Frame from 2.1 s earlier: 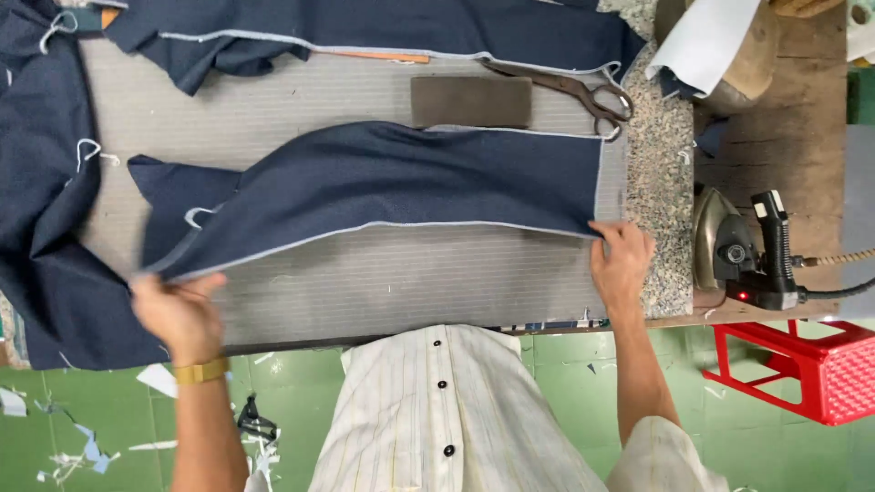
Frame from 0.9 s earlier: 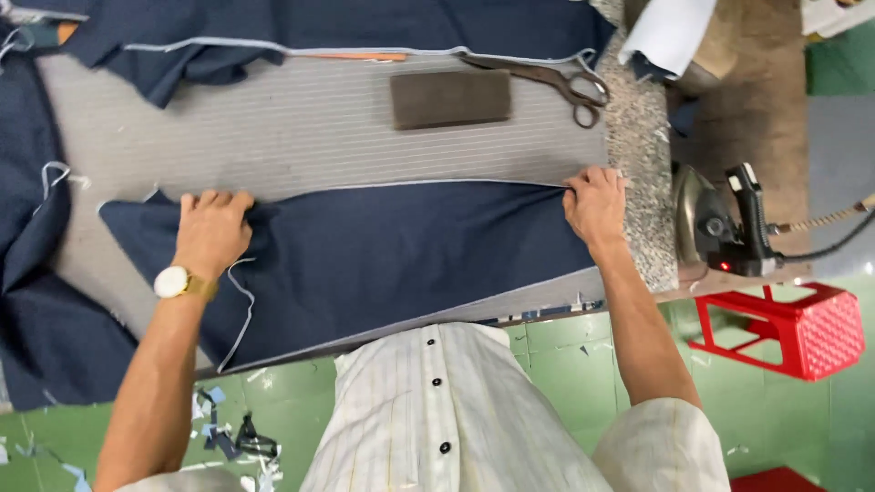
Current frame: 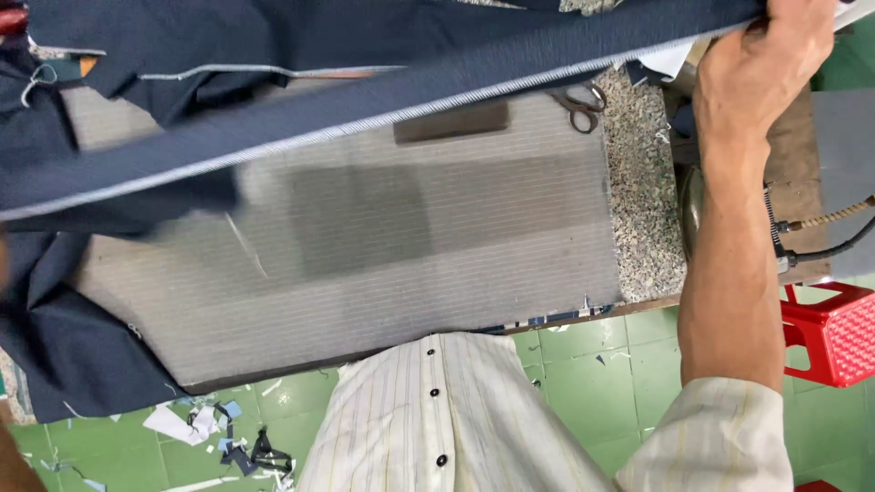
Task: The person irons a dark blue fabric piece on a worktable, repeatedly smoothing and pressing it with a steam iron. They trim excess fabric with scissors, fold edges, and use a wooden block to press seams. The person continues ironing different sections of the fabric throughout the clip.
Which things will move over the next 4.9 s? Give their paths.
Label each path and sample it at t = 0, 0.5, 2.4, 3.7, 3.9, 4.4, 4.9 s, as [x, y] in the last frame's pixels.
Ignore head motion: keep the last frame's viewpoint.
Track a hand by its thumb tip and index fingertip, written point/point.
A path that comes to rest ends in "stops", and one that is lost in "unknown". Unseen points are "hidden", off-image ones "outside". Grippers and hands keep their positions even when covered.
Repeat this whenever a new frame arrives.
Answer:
dark blue trouser panel: [355, 107] [349, 197] [325, 260] stops
steam iron with black handle: [731, 219] [731, 219] [646, 268] [408, 232] [525, 220] [564, 235] [269, 254]
left hand: [45, 226]/[33, 201] [112, 325]/[113, 300] [217, 264]/[180, 252] [136, 244]/[95, 229] [137, 245]/[95, 229] [136, 244]/[94, 227] [141, 242]/[105, 221]
right hand: [762, 32]/outside [615, 206]/[608, 179] [624, 261]/[645, 235] [355, 215]/[385, 218] [503, 179]/[525, 189] [537, 191]/[565, 203] [201, 265]/[242, 247]

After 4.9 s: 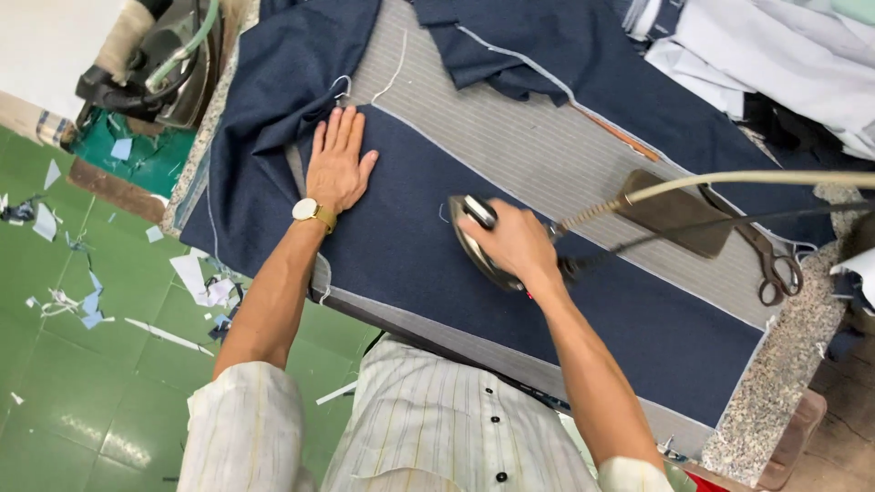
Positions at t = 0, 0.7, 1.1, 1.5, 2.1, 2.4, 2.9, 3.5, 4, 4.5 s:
steam iron with black handle: [503, 246] [416, 217] [510, 308] [736, 364] [742, 379] [612, 342] [499, 321] [753, 427] outside outside
left hand: [378, 152]/[361, 116] [266, 221]/[259, 207] [411, 206]/[406, 190] [429, 220]/[421, 200] [428, 220]/[420, 201] [421, 216]/[414, 198] [426, 214]/[419, 199] [534, 304]/[526, 283] [539, 300]/[531, 284] [539, 299]/[534, 282]
right hand: [459, 224]/[483, 225] [361, 203]/[387, 196] [473, 296]/[485, 292] [733, 324]/[736, 342] [732, 341]/[738, 359] [561, 327]/[569, 317] [459, 320]/[475, 313] [737, 386]/[738, 400] [858, 455]/[858, 475] outside

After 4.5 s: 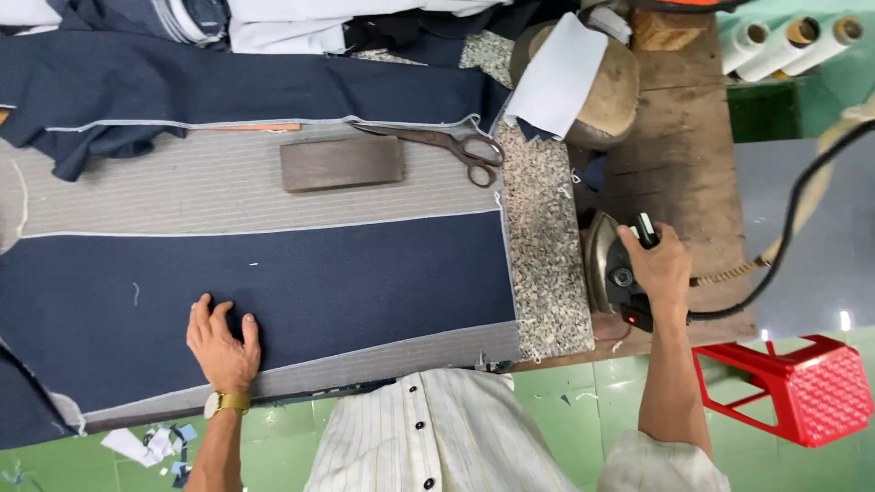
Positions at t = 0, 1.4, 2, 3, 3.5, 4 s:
large tailor's scissors: [440, 141] [556, 282] [562, 281] [575, 264] [583, 253] [535, 366]
right hand: [622, 226]/[652, 232] [561, 310]/[561, 295] [566, 310]/[574, 289] [574, 294]/[590, 274] [589, 277]/[598, 263] [533, 396]/[525, 417]

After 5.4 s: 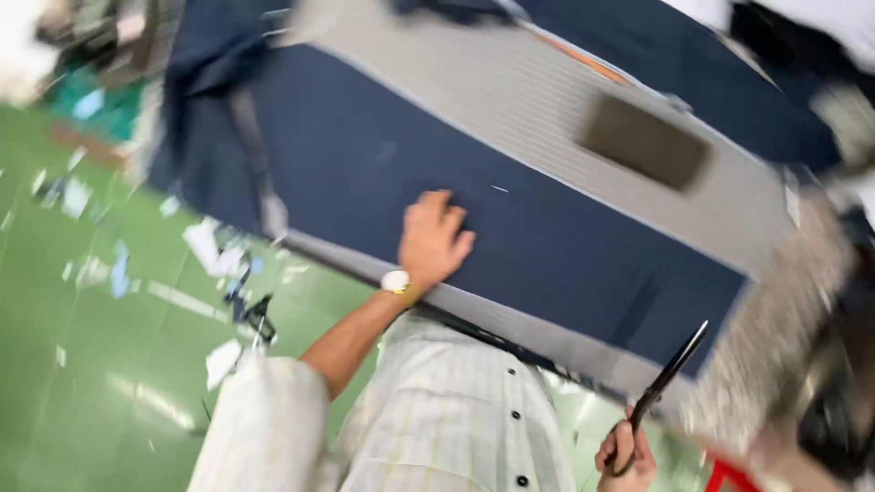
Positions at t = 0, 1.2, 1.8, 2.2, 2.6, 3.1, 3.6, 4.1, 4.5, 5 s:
dark blue trouser panel: [465, 219] [465, 219] [465, 219] [465, 219] [465, 219] [465, 219] [465, 219] [465, 219] [441, 212] [443, 206]
large tailor's scissors: [654, 394] [351, 280] [409, 230] [441, 147] [401, 97] [392, 72] [450, 67] [458, 67] stops
rumpled dark blue fabric: [205, 102] [205, 102] [205, 102] [205, 102] [205, 102] [205, 102] [192, 66] [189, 34] stops
left hand: [469, 235]/[461, 215] [256, 253]/[253, 253] [251, 151]/[252, 141] [284, 51]/[288, 46] [277, 71]/[270, 41] [279, 71]/[274, 45] [222, 48]/[216, 24] [259, 67]/[253, 35] [298, 73]/[293, 54] [240, 62]/[245, 46]
right hand: [623, 423]/[626, 411] [346, 307]/[351, 291] [396, 262]/[403, 242] [424, 167]/[439, 163] [378, 105]/[402, 99] [386, 95]/[398, 76] [456, 97]/[462, 65] [492, 127]/[484, 105] [639, 247]/[646, 224] [709, 287]/[713, 279]

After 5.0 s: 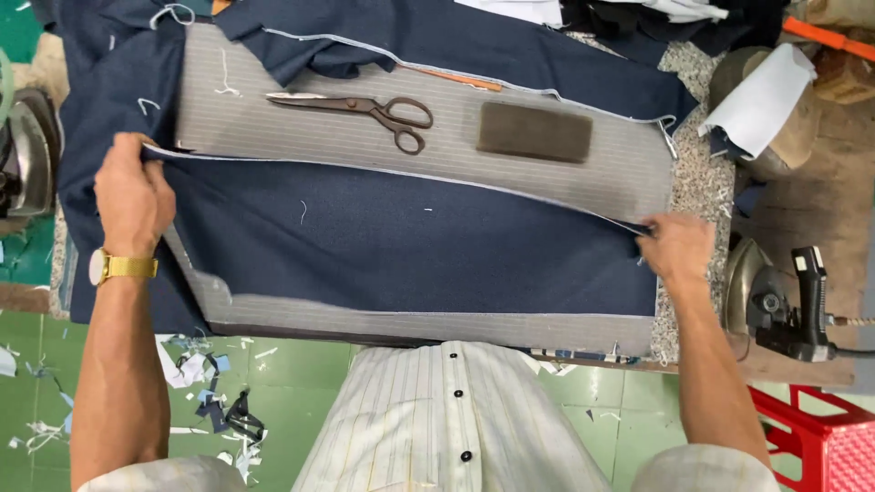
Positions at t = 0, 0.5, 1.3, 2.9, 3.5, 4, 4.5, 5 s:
dark blue trouser panel: [390, 239] [444, 160] [370, 235] stops
steam iron with black handle: [775, 301] [775, 301] [775, 301] [714, 311] [361, 222] [273, 157] [440, 233] [677, 260]
left hand: [150, 166]/[151, 150] [102, 217]/[103, 187] [328, 244]/[307, 220] [391, 240]/[373, 210] [257, 255]/[235, 236] [255, 255]/[233, 236] [260, 257]/[241, 234] [261, 254]/[243, 233]
right hand: [641, 234]/[642, 226] [775, 277]/[774, 242] [563, 282]/[568, 261] [718, 289]/[739, 305] [288, 222]/[332, 212] [185, 145]/[239, 144] [383, 218]/[409, 224] [686, 215]/[696, 241]

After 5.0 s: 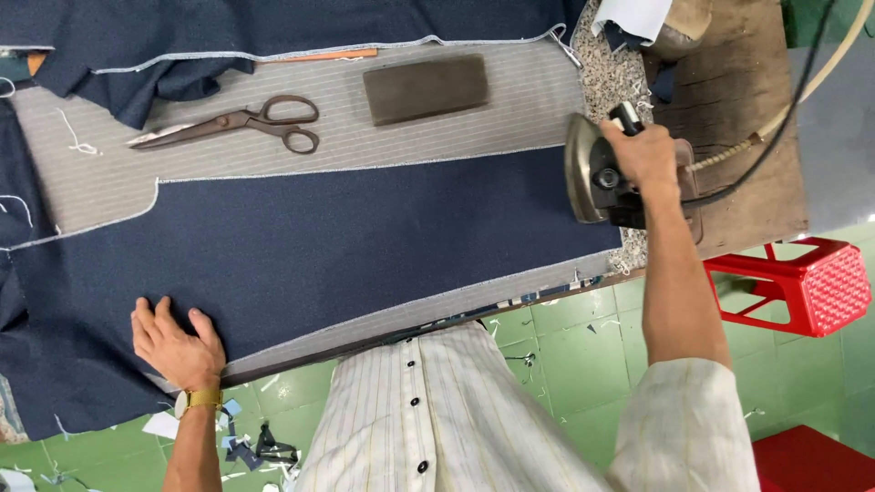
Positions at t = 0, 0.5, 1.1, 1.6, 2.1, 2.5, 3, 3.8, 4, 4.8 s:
steam iron with black handle: [611, 174] [489, 216] [304, 312] [499, 254] [603, 204] [384, 266] [77, 280] [194, 336] [307, 300] [663, 199]
left hand: [194, 312]/[166, 299] [191, 312]/[164, 301] [189, 310]/[164, 299] [193, 309]/[169, 299] [194, 309]/[169, 294] [191, 316]/[161, 304] [201, 369]/[180, 360] [122, 354]/[110, 347] [227, 293]/[213, 276] [438, 279]/[437, 257]
right hand: [603, 127]/[622, 150] [489, 187]/[515, 192] [246, 355]/[280, 337] [457, 224]/[488, 251] [595, 166]/[624, 182] [396, 247]/[428, 238] [89, 262]/[146, 240] [167, 371]/[214, 349] [263, 318]/[296, 306] [604, 171]/[621, 191]

